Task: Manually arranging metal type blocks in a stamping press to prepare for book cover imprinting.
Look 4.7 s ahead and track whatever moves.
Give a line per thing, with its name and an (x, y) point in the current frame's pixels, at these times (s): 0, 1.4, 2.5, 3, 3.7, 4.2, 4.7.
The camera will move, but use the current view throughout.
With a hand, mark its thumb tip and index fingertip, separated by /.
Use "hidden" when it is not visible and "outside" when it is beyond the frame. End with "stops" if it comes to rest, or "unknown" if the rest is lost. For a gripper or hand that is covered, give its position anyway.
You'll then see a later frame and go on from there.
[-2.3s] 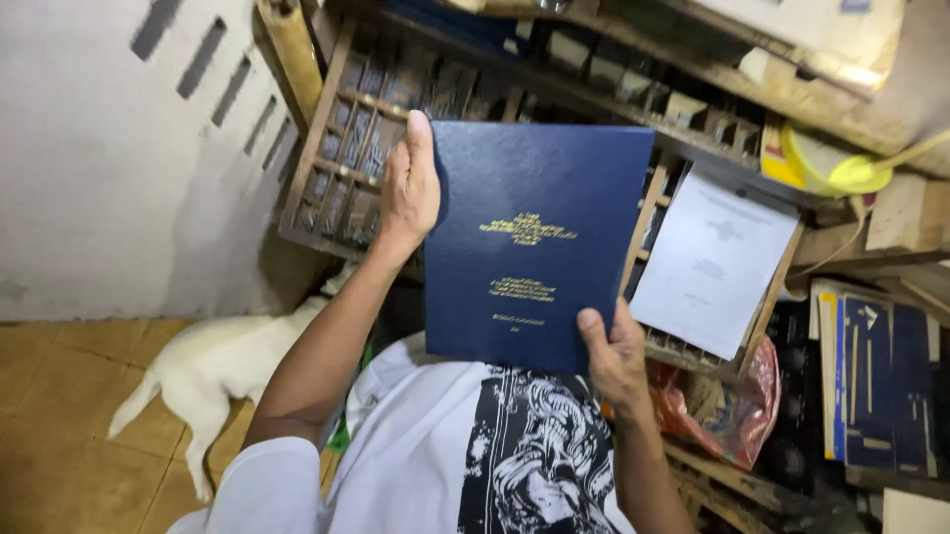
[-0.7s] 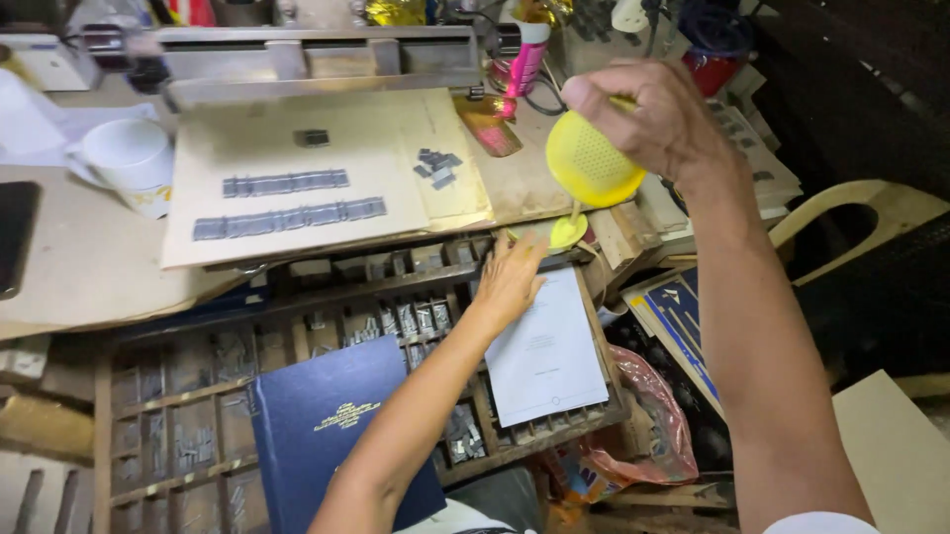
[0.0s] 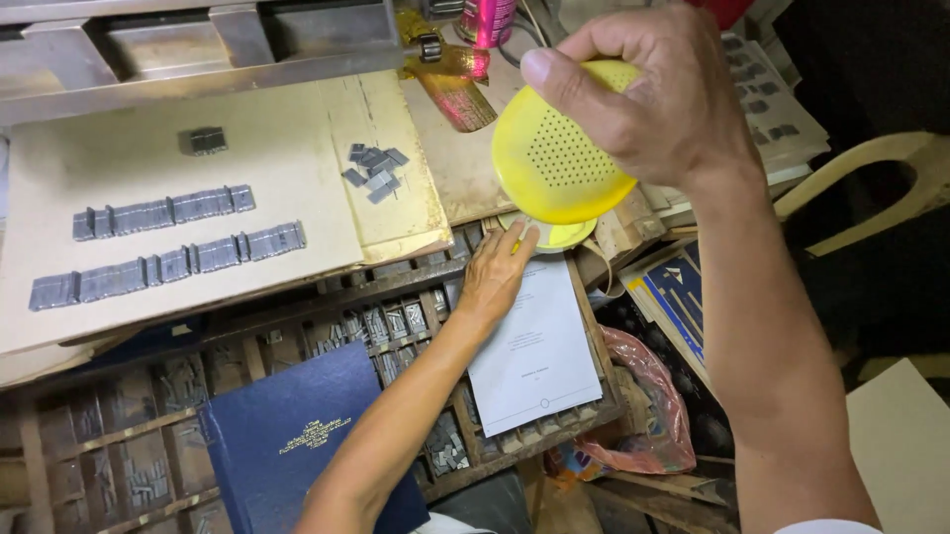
yellow gooseneck desk lamp: (566, 148) (763, 74) (723, 105) stops
left hand: (502, 261)/(533, 230) (553, 248)/(532, 210) (433, 383)/(435, 356) outside outside/(180, 533) (224, 516)/(210, 506) outside/(199, 518)
right hand: (531, 78)/(551, 98) (794, 0)/(795, 46) (732, 204)/(723, 178) (204, 298)/(186, 241) (200, 210)/(195, 172) outside outside

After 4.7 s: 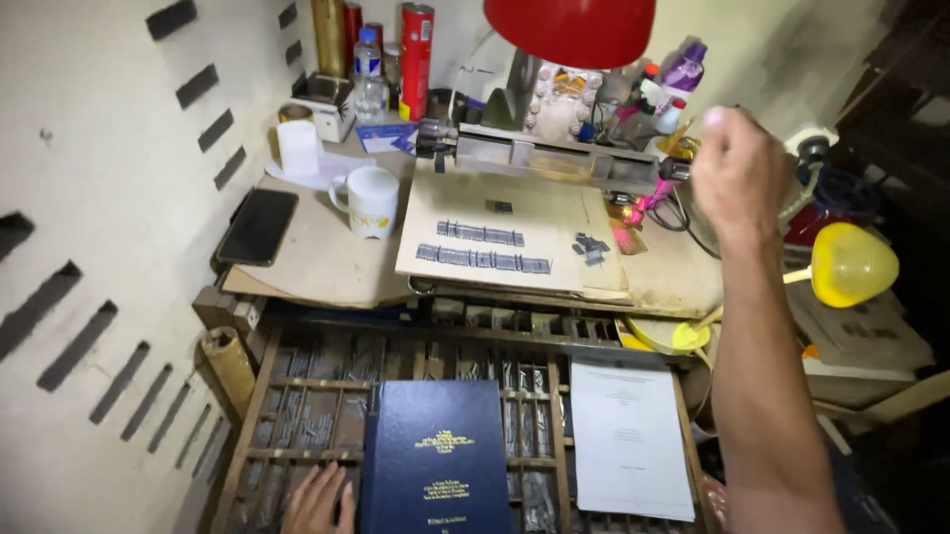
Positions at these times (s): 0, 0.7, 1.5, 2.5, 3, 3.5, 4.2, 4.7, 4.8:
first strip of metal type: (534, 266) (534, 266) (534, 266) (534, 266) (534, 266) (526, 263) (544, 266) (553, 275) (554, 275)
left hand: (350, 485)/(343, 469) (345, 487)/(342, 467) (346, 491)/(341, 469) (345, 487)/(340, 465) (345, 486)/(342, 466) (346, 484)/(343, 463) (508, 329)/(517, 310) (530, 290)/(545, 279) (532, 289)/(544, 279)
right hand: (717, 121)/(705, 132) (670, 138)/(663, 123) (711, 100)/(695, 107) (567, 275)/(559, 269) (543, 274)/(538, 256) (515, 272)/(513, 262) (538, 280)/(533, 264) (564, 285)/(557, 250) (568, 286)/(560, 260)

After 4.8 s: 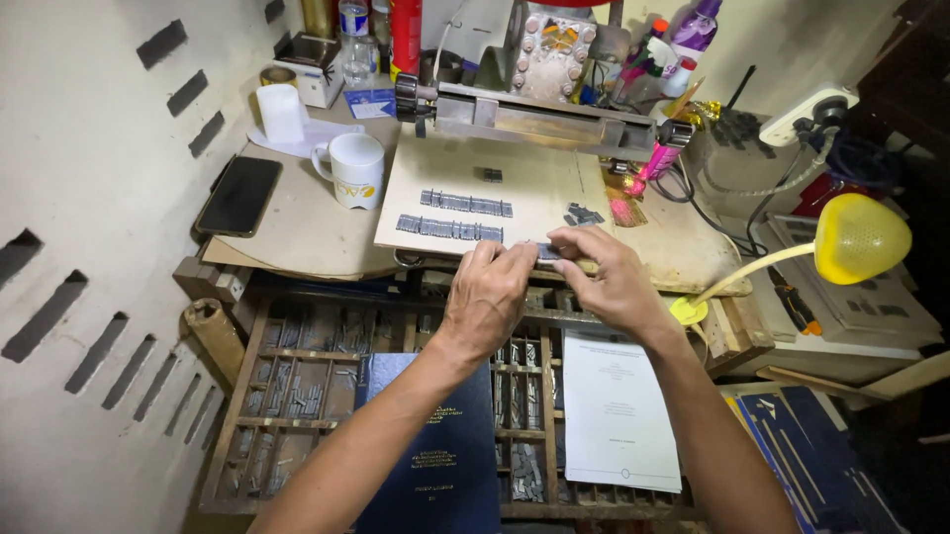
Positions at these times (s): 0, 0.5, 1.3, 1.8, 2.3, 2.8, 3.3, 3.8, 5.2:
first strip of metal type: (545, 252) (540, 259) (585, 137) stops
thin metal spacer: hidden hidden hidden hidden hidden (569, 180) (555, 242) hidden hidden
left hand: (520, 267)/(532, 257) (528, 269)/(537, 265) (579, 125)/(552, 153) (542, 152)/(538, 144) (552, 146)/(545, 140) (551, 179)/(554, 174) (550, 235)/(551, 232) (535, 126)/(525, 134) (546, 141)/(546, 147)
right hand: (558, 264)/(550, 236) (555, 274)/(545, 275) (593, 139)/(586, 135) (621, 146)/(608, 131) (625, 141)/(613, 130) (603, 191)/(595, 177) (562, 242)/(548, 246) (579, 242)/(583, 231) (586, 245)/(582, 239)

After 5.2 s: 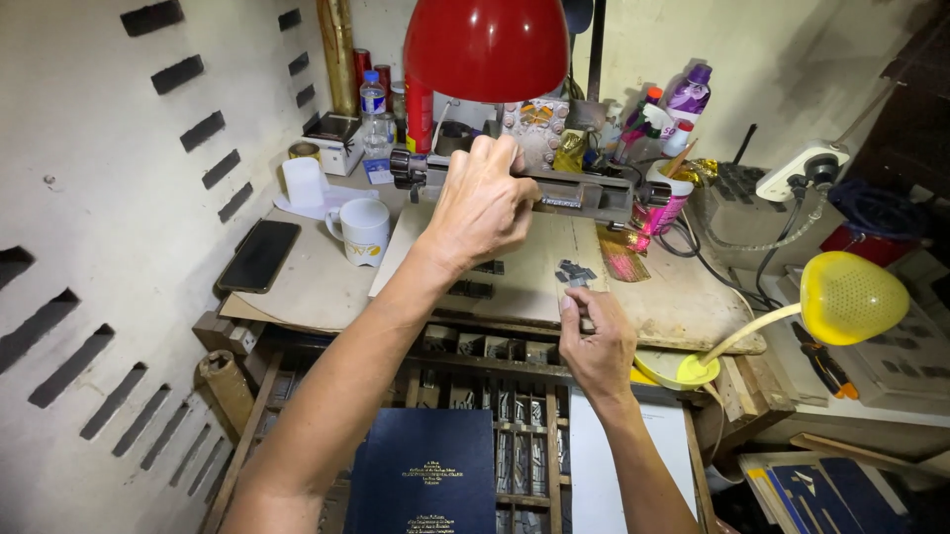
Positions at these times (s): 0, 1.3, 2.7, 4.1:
left hand: (524, 202)/(524, 207) (359, 488)/(362, 466) (351, 491)/(352, 467) (564, 387)/(592, 385)
right hand: (570, 298)/(566, 292) (691, 152)/(677, 172) (647, 176)/(637, 168) (555, 411)/(544, 395)

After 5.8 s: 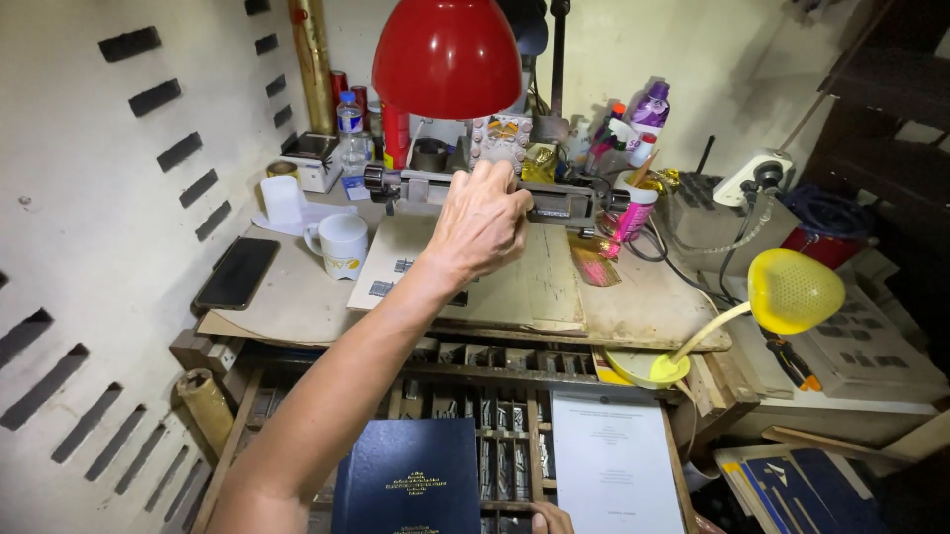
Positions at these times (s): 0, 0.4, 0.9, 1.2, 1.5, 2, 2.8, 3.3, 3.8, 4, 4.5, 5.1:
second strip of metal type: (450, 301) (450, 301) (450, 301) (447, 299) (447, 298) (470, 306) (476, 307) (478, 320) (504, 252) (507, 207) stops
left hand: (516, 208)/(505, 220) (431, 256)/(448, 241) (370, 441)/(378, 417) (356, 482)/(364, 462) (376, 452)/(384, 433) (450, 340)/(457, 317) (457, 332)/(463, 313) (453, 330)/(462, 326) (476, 251)/(486, 261) (481, 199)/(483, 215) (492, 204)/(492, 217) (472, 220)/(477, 207)
right hand: (538, 509)/(526, 505) (546, 489)/(546, 473) (442, 313)/(441, 286) (425, 312)/(429, 291) (422, 309)/(425, 297) (459, 317)/(452, 298) (487, 315)/(475, 298) (488, 330)/(481, 331) (518, 259)/(509, 262) (517, 209)/(506, 214) (519, 208)/(507, 214) (557, 198)/(541, 188)

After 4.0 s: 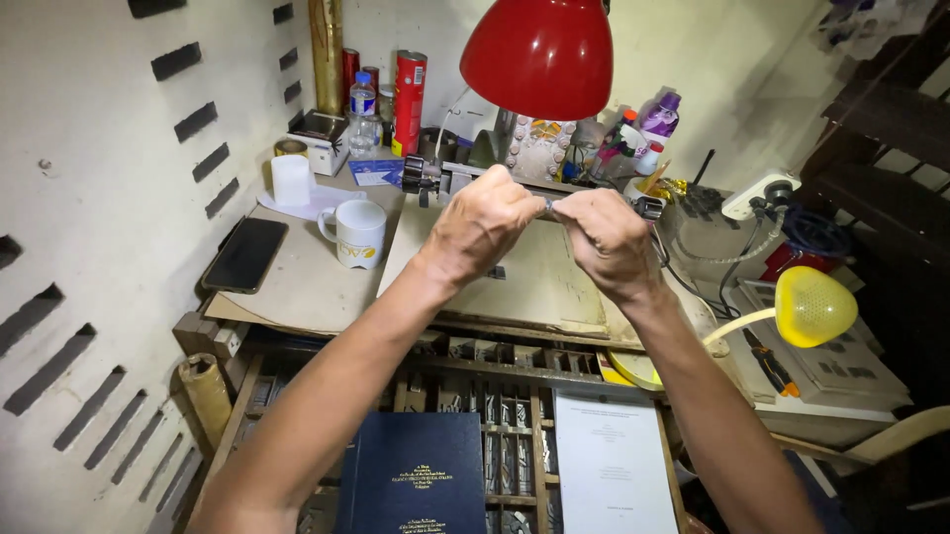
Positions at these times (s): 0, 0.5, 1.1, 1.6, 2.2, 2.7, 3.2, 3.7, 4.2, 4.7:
third strip of metal type: (433, 288) (433, 288) (433, 288) (433, 288) (433, 288) (433, 288) (446, 295) (452, 295) (483, 302) (504, 311)
left hand: (527, 197)/(526, 213) (532, 202)/(530, 214) (510, 216)/(517, 203) (517, 208)/(510, 213) (517, 207)/(512, 211) (356, 301)/(380, 277) (393, 312)/(416, 284) (408, 320)/(430, 287) (429, 325)/(452, 290) (475, 330)/(488, 316)
right hand: (562, 209)/(551, 213) (562, 208)/(550, 213) (601, 200)/(585, 189) (578, 211)/(568, 205) (555, 205)/(545, 200) (461, 304)/(453, 284) (463, 303)/(453, 280) (456, 304)/(454, 290) (477, 313)/(475, 303) (510, 328)/(501, 294)

